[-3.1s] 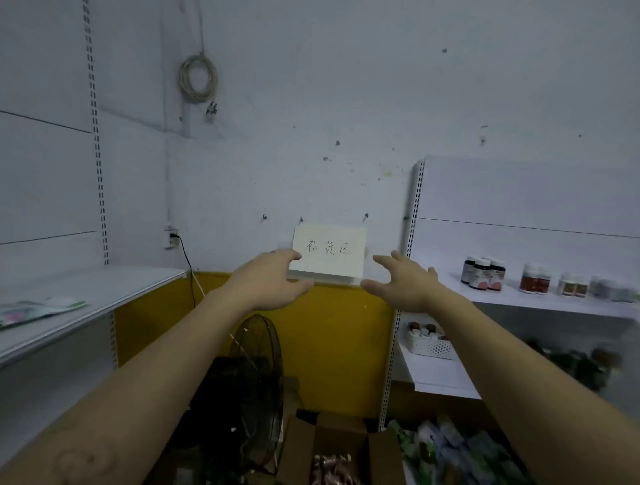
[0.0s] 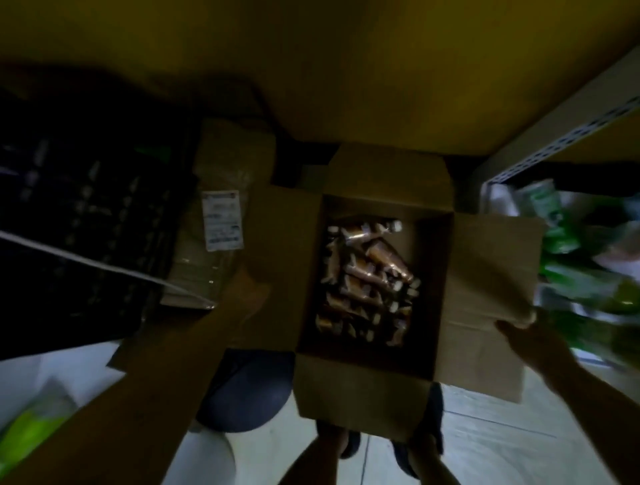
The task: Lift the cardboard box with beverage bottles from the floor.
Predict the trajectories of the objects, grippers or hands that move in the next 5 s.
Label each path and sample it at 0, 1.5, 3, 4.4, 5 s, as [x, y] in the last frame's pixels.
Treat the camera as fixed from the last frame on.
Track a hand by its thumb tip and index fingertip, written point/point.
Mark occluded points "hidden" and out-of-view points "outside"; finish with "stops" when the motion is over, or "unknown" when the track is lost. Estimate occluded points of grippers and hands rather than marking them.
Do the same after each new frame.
open cardboard box: [372, 290] [381, 319] hidden hidden hidden
brown Nescafe coffee bottle: [342, 328] [342, 355] hidden hidden hidden
brown Nescafe coffee bottle: [399, 326] [411, 347] hidden hidden hidden
brown Nescafe coffee bottle: [350, 308] [354, 329] hidden hidden hidden
brown Nescafe coffee bottle: [366, 293] [373, 311] hidden hidden hidden
brown Nescafe coffee bottle: [331, 260] [333, 274] hidden hidden hidden
brown Nescafe coffee bottle: [370, 273] [378, 285] hidden hidden hidden
left hand: [280, 273]/[258, 256] [302, 280]/[287, 285] unknown
right hand: [493, 323]/[521, 312] [488, 331]/[487, 333] unknown

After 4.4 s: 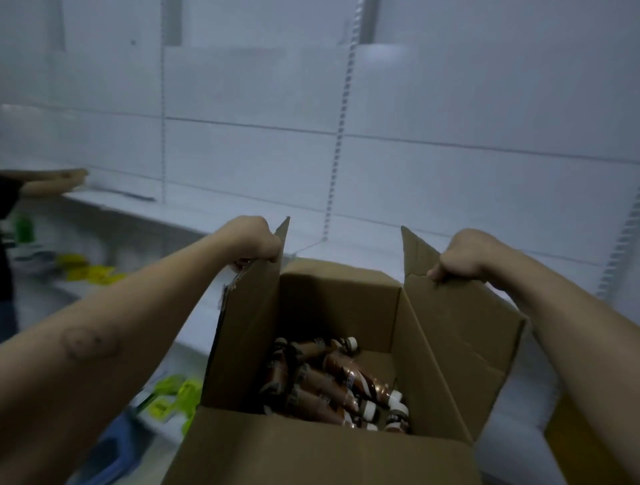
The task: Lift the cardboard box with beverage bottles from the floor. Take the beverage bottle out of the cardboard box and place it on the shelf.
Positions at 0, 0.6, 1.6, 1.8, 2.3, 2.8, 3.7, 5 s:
open cardboard box: [340, 375] [211, 456] [160, 483] [167, 468] outside outside outside outside
brown Nescafe coffee bottle: hidden hidden [85, 479] [74, 451] [121, 431] [172, 431] [171, 469] outside
brown Nescafe coffee bottle: [397, 420] [249, 461] [153, 447] [121, 443] [128, 468] [166, 476] outside outside
brown Nescafe coffee bottle: hidden outside outside outside [156, 484] outside outside outside
brown Nescafe coffee bottle: [320, 408] [200, 483] outside [142, 466] [177, 484] outside outside outside
brown Nescafe coffee bottle: [276, 372] [146, 459] [108, 455] [130, 434] [195, 437] [233, 455] outside outside
brown Nescafe coffee bottle: [332, 390] [204, 456] [150, 463] [160, 446] [199, 477] outside outside outside
left hand: [274, 257]/[262, 258] [125, 361]/[112, 372] [99, 376]/[87, 383] [115, 366]/[111, 366] [193, 367]/[191, 365] [228, 394]/[225, 391] [216, 464]/[214, 457] outside
right hand: [426, 279]/[450, 282] [278, 350]/[286, 354] [211, 387]/[215, 391] [202, 403]/[202, 411] [211, 449]/[217, 458] outside outside outside

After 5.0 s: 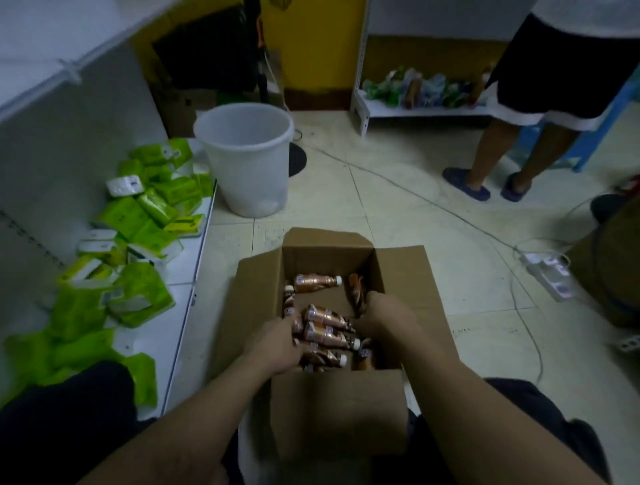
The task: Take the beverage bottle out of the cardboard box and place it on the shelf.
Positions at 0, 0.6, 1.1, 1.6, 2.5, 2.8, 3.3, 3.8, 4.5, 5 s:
brown Nescafe coffee bottle: [312, 368] [321, 368] [319, 378] [328, 314] outside hidden hidden hidden hidden hidden
brown Nescafe coffee bottle: [365, 355] [363, 341] [366, 351] [374, 308] outside hidden hidden hidden hidden hidden
left hand: [310, 342]/[307, 327] [325, 364]/[319, 350] [319, 374]/[307, 371] [329, 329]/[313, 315] outside unknown
right hand: [355, 324]/[365, 315] [346, 360]/[359, 352] [347, 367]/[367, 350] [357, 320]/[383, 302] [207, 31]/outside outside unknown

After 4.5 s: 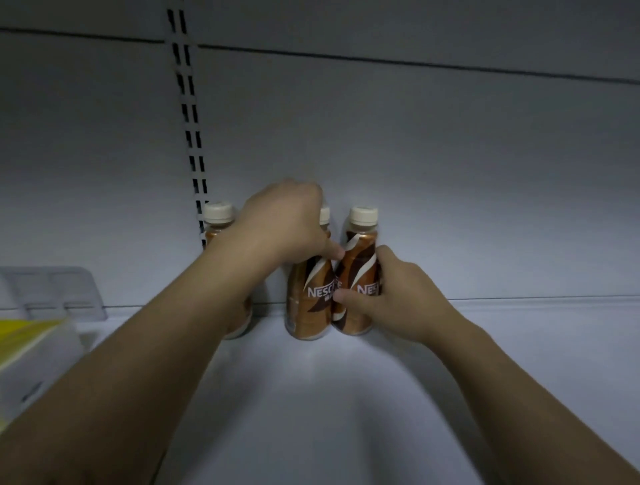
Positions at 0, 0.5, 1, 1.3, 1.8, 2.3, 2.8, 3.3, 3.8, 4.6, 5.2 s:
brown Nescafe coffee bottle: [311, 280] [297, 277] [282, 280] [272, 282] [268, 264] stops
brown Nescafe coffee bottle: [357, 272] [341, 274] [326, 274] [313, 275] [321, 275] stops
left hand: [343, 249]/[320, 218] [332, 243]/[297, 209] [324, 243]/[281, 199] [300, 244]/[284, 209] [393, 237]/[379, 188] outside unknown
right hand: [333, 294]/[354, 264] [325, 306]/[348, 262] [310, 304]/[334, 261] [297, 307]/[319, 266] [360, 308]/[421, 238] outside unknown

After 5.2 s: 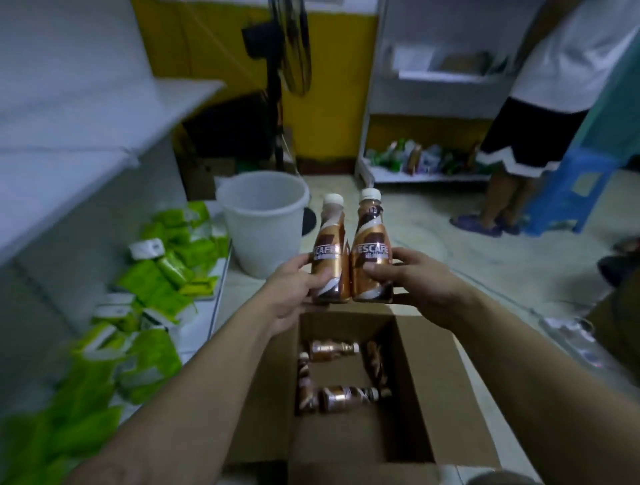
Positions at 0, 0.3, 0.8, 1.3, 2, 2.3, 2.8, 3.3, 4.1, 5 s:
brown Nescafe coffee bottle: [330, 252] [214, 152] hidden hidden hidden hidden hidden hidden hidden hidden
brown Nescafe coffee bottle: [371, 248] [309, 153] outside hidden hidden hidden hidden hidden hidden hidden
left hand: [332, 278]/[329, 261] [270, 193]/[243, 174] unknown
right hand: [365, 270]/[366, 257] [290, 208]/[299, 164] unknown

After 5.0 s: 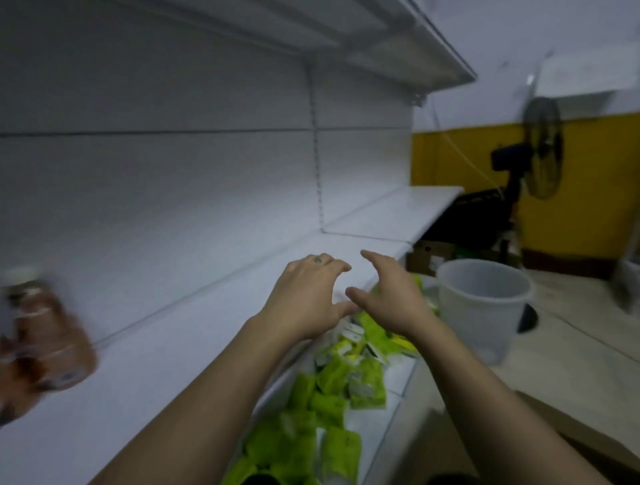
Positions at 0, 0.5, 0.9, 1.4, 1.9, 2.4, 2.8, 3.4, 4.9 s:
brown Nescafe coffee bottle: hidden outside outside outside outside [531, 449] [494, 316] [293, 230] [124, 311]
brown Nescafe coffee bottle: hidden outside outside outside outside [564, 462] [538, 318] [328, 217] [154, 286]
left hand: [361, 300]/[354, 260] [489, 405]/[475, 374] [518, 480]/[513, 465] outside outside [536, 460]/[524, 438] [509, 322]/[505, 318] [310, 249]/[287, 220] [107, 261]/[94, 239]
right hand: [347, 289]/[363, 250] [508, 406]/[526, 384] [531, 481]/outside outside outside [543, 457]/[550, 467] [542, 310]/[529, 314] [326, 224]/[330, 215] [153, 302]/[155, 270]

